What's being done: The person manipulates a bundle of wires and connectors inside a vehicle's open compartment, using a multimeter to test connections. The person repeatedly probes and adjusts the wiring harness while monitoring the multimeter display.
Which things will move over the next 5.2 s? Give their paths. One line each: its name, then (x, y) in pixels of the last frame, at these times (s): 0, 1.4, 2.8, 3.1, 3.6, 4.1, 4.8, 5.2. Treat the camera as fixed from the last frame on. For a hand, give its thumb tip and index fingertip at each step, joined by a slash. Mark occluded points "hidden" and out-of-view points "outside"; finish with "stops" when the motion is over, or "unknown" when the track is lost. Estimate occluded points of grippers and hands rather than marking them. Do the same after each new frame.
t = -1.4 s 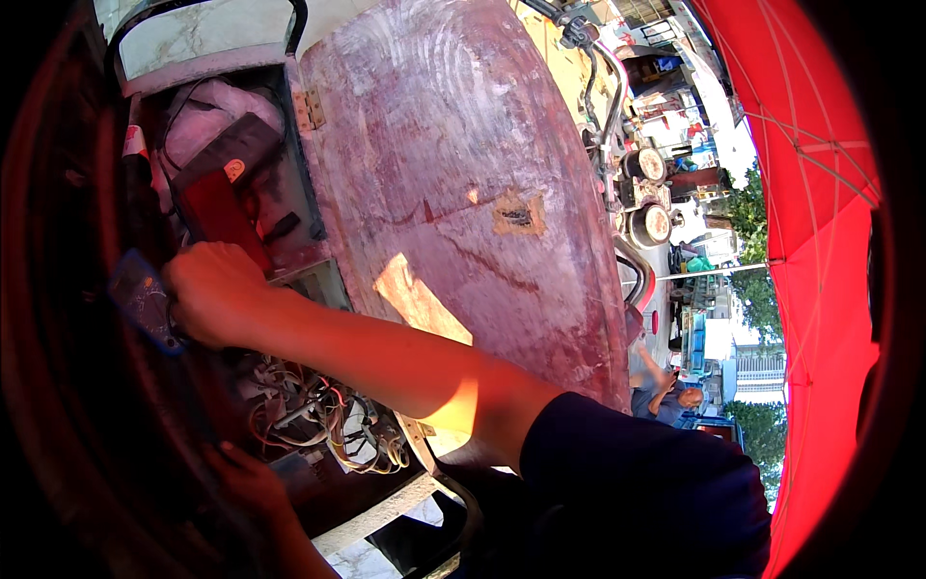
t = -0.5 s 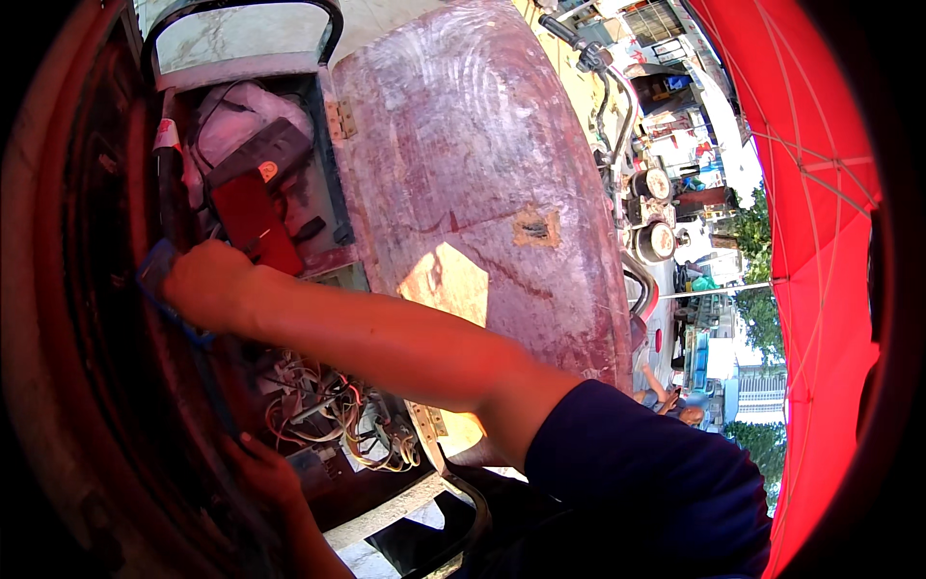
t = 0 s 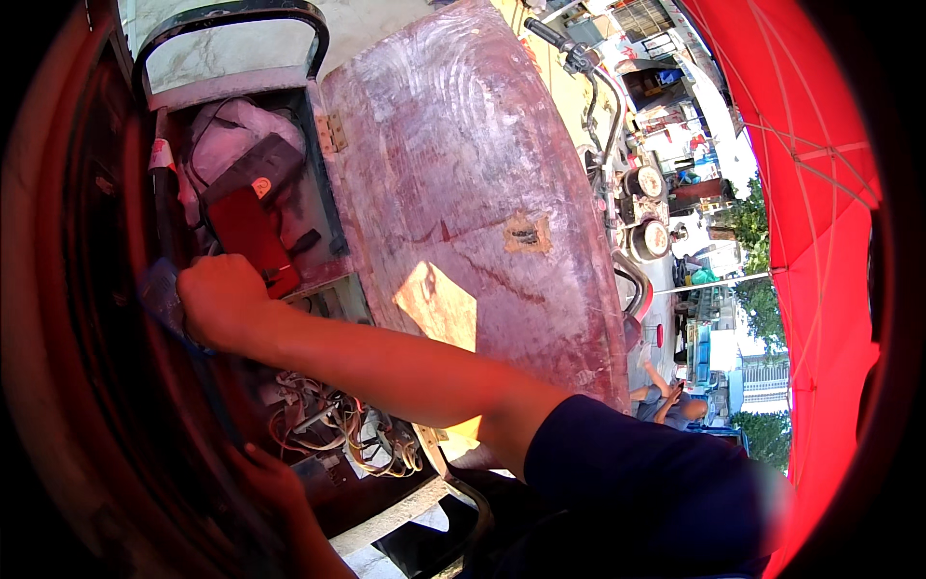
black test probe with lead: hidden (281, 291) (302, 360) (303, 364) (300, 362) (302, 362) (388, 350) (380, 375)
red test probe with lead: hidden hidden (291, 357) (290, 357) (288, 357) (290, 356) (315, 369) (315, 369)
right hand: (200, 311)/(205, 300) (275, 283)/(278, 285) (310, 373)/(303, 362) (310, 373)/(304, 363) (306, 376)/(303, 366) (308, 375)/(305, 366) (377, 354)/(376, 351) (375, 383)/(374, 374)

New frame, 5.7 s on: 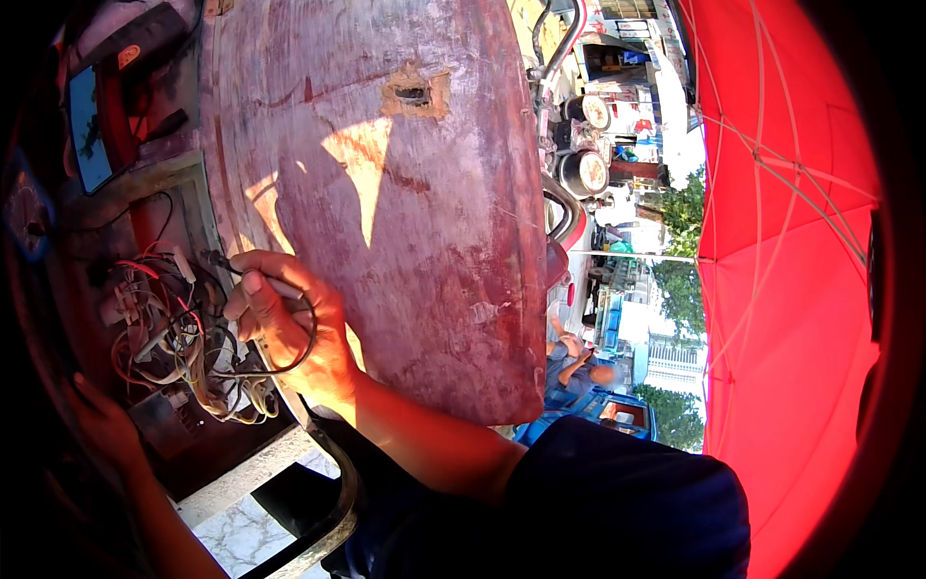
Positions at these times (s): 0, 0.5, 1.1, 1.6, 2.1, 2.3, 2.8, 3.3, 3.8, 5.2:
black test probe with lead: (249, 274) (330, 230) (266, 295) (240, 287) (226, 292) (228, 292) (234, 294) (220, 337) (211, 336) (195, 242)
red test probe with lead: (143, 269) (143, 269) (143, 273) (135, 279) (132, 286) (132, 287) (108, 303) (114, 336) (120, 352) (136, 281)
left hand: (79, 372)/(64, 370) (89, 369)/(68, 351) (163, 287)/(163, 300) (152, 303)/(158, 295) (149, 314)/(158, 298) (147, 314)/(157, 298) (112, 314)/(117, 297) (120, 350)/(125, 331) (132, 365)/(132, 352) (132, 298)/(133, 280)
right hand: (253, 277)/(242, 260) (373, 228)/(336, 219) (269, 311)/(250, 287) (234, 294)/(222, 279) (227, 299)/(213, 287) (226, 299)/(213, 286) (229, 308)/(221, 296) (220, 361)/(211, 339) (211, 363)/(198, 347) (183, 276)/(191, 258)

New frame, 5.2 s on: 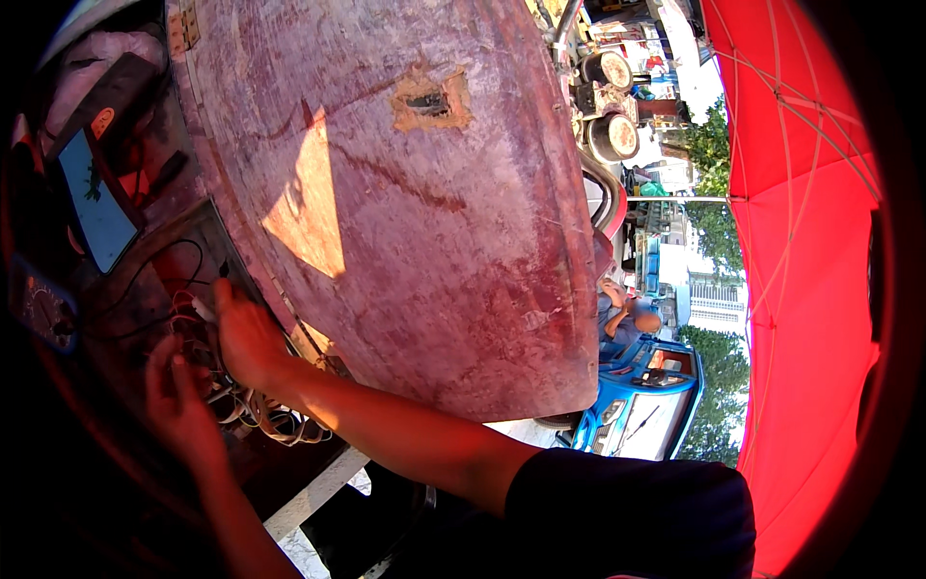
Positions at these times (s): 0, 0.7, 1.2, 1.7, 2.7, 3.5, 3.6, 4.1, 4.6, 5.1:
black test probe with lead: (224, 284) (225, 333) (224, 342) (226, 345) (232, 343) (230, 340) (230, 341) (239, 322) (292, 259) (244, 331)
red test probe with lead: (176, 345) (166, 357) (162, 354) (161, 355) (163, 359) (179, 346) (179, 351) (164, 376) (144, 360) (171, 331)
bundle of wires and connectors: (243, 388) (241, 387) (240, 389) (241, 390) (247, 391) (248, 389) (248, 390) (242, 388) (273, 396) (269, 404)
left hand: (176, 359)/(172, 340) (199, 352)/(203, 333) (195, 336)/(205, 334) (194, 340)/(204, 335) (197, 347)/(205, 345) (206, 356)/(213, 358) (209, 362)/(212, 361) (188, 380)/(178, 371) (158, 364)/(153, 352) (185, 357)/(187, 327)
right hand: (221, 320)/(225, 300) (221, 350)/(222, 336) (229, 358)/(223, 340) (220, 361)/(226, 345) (221, 357)/(227, 340) (234, 355)/(230, 335) (234, 355)/(230, 335) (246, 335)/(235, 327) (296, 305)/(289, 293) (235, 365)/(237, 337)

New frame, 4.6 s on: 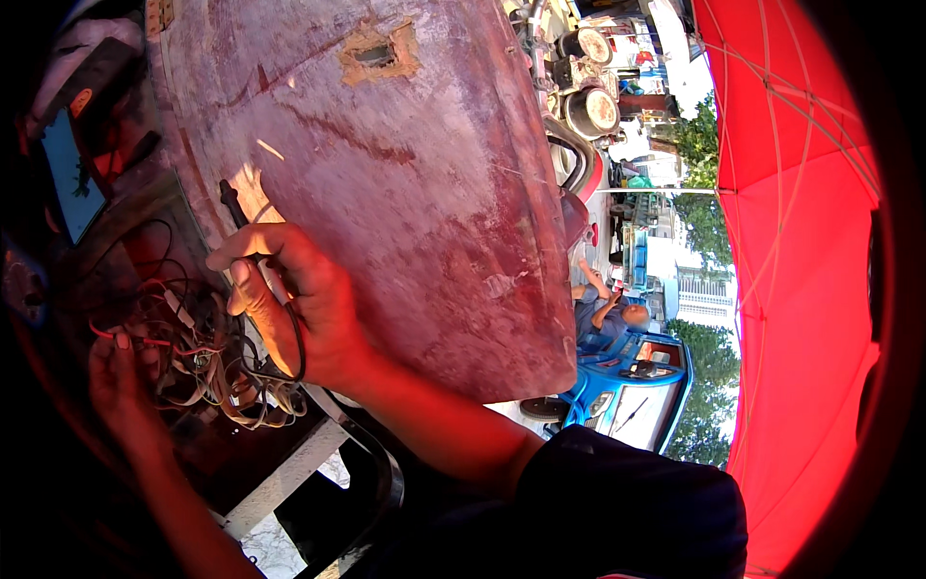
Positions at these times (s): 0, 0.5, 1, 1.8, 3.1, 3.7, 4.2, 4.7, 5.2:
black test probe with lead: (239, 217) (200, 301) (211, 268) (146, 284) (154, 360) (133, 346) (130, 351) (140, 357) (153, 362)
red test probe with lead: (110, 336) (134, 303) (167, 263) (128, 278) (195, 281) stops
bundle of wires and connectors: (214, 362) (222, 378) (202, 368) (189, 371) (184, 376) (201, 376) (197, 378) (197, 369) (197, 369)
left hand: (121, 337)/(117, 327) (142, 327)/(147, 298) (149, 402)/(143, 381) (237, 420)/(201, 380) (119, 441)/(116, 436) (121, 438)/(126, 436) stops
right hand: (241, 266)/(235, 253) (191, 337)/(192, 307) (219, 298)/(207, 273) (169, 317)/(153, 308) (152, 374)/(146, 362) (146, 366)/(140, 355) (147, 369)/(137, 356) (155, 372)/(152, 364) (164, 377)/(152, 373)

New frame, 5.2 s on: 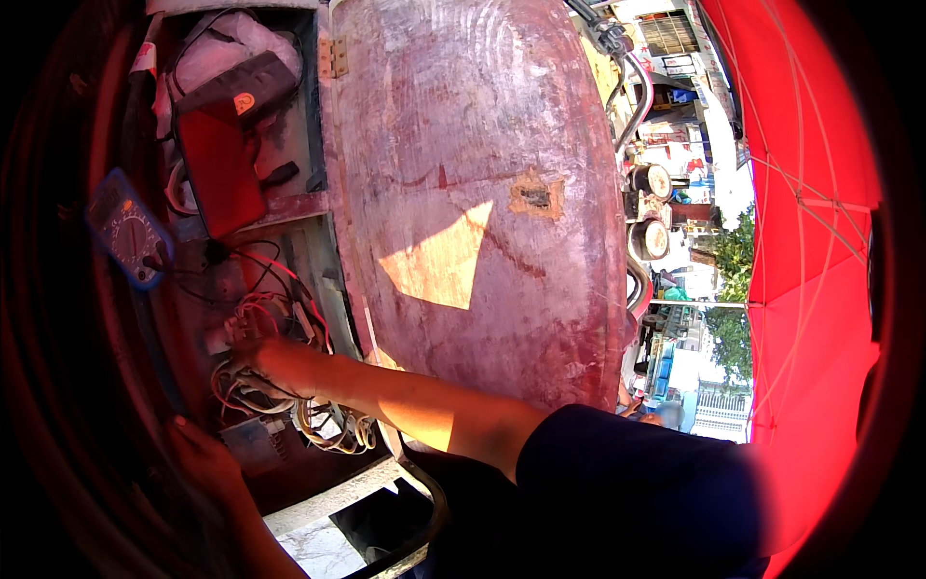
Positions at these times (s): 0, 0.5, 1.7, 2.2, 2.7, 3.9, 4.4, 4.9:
black test probe with lead: (240, 363) (246, 358) (241, 363) (243, 363) (240, 361) (227, 337) (215, 337) (218, 344)
right hand: (247, 380)/(235, 373) (247, 372)/(237, 362) (247, 379)/(242, 369) (245, 375)/(240, 367) (240, 377)/(231, 365) (230, 359)/(225, 351) (237, 360)/(231, 346) (234, 362)/(227, 353)

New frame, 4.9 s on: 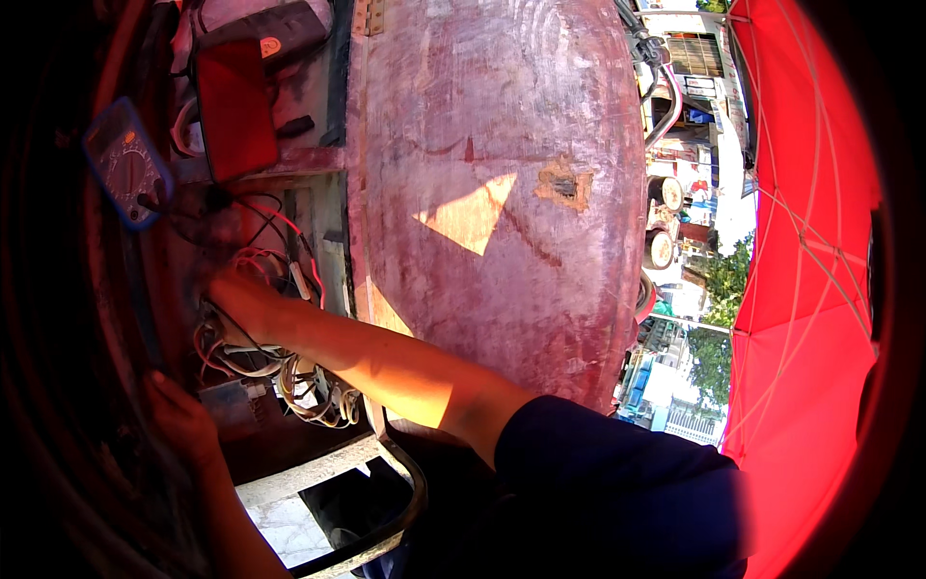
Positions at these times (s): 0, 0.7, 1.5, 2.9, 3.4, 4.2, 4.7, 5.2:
black test probe with lead: (205, 297) (212, 312) (214, 313) (266, 372) (288, 342) (267, 354) (257, 342) (291, 335)
bundle of wires and connectors: (275, 350) (275, 350) (275, 350) (264, 321) (264, 318) (269, 324) (243, 310) (245, 315)
left hand: (158, 374)/(161, 373) (157, 376)/(158, 373) (158, 374)/(155, 371) (153, 377)/(154, 376) (151, 378)/(147, 372) (189, 372)/(168, 349) (208, 327)/(199, 307) (205, 325)/(198, 308)
right hand: (220, 317)/(214, 307) (226, 332)/(222, 323) (221, 327)/(220, 319) (263, 383)/(261, 375) (274, 353)/(276, 352) (290, 371)/(281, 347) (276, 378)/(258, 349) (289, 351)/(278, 345)

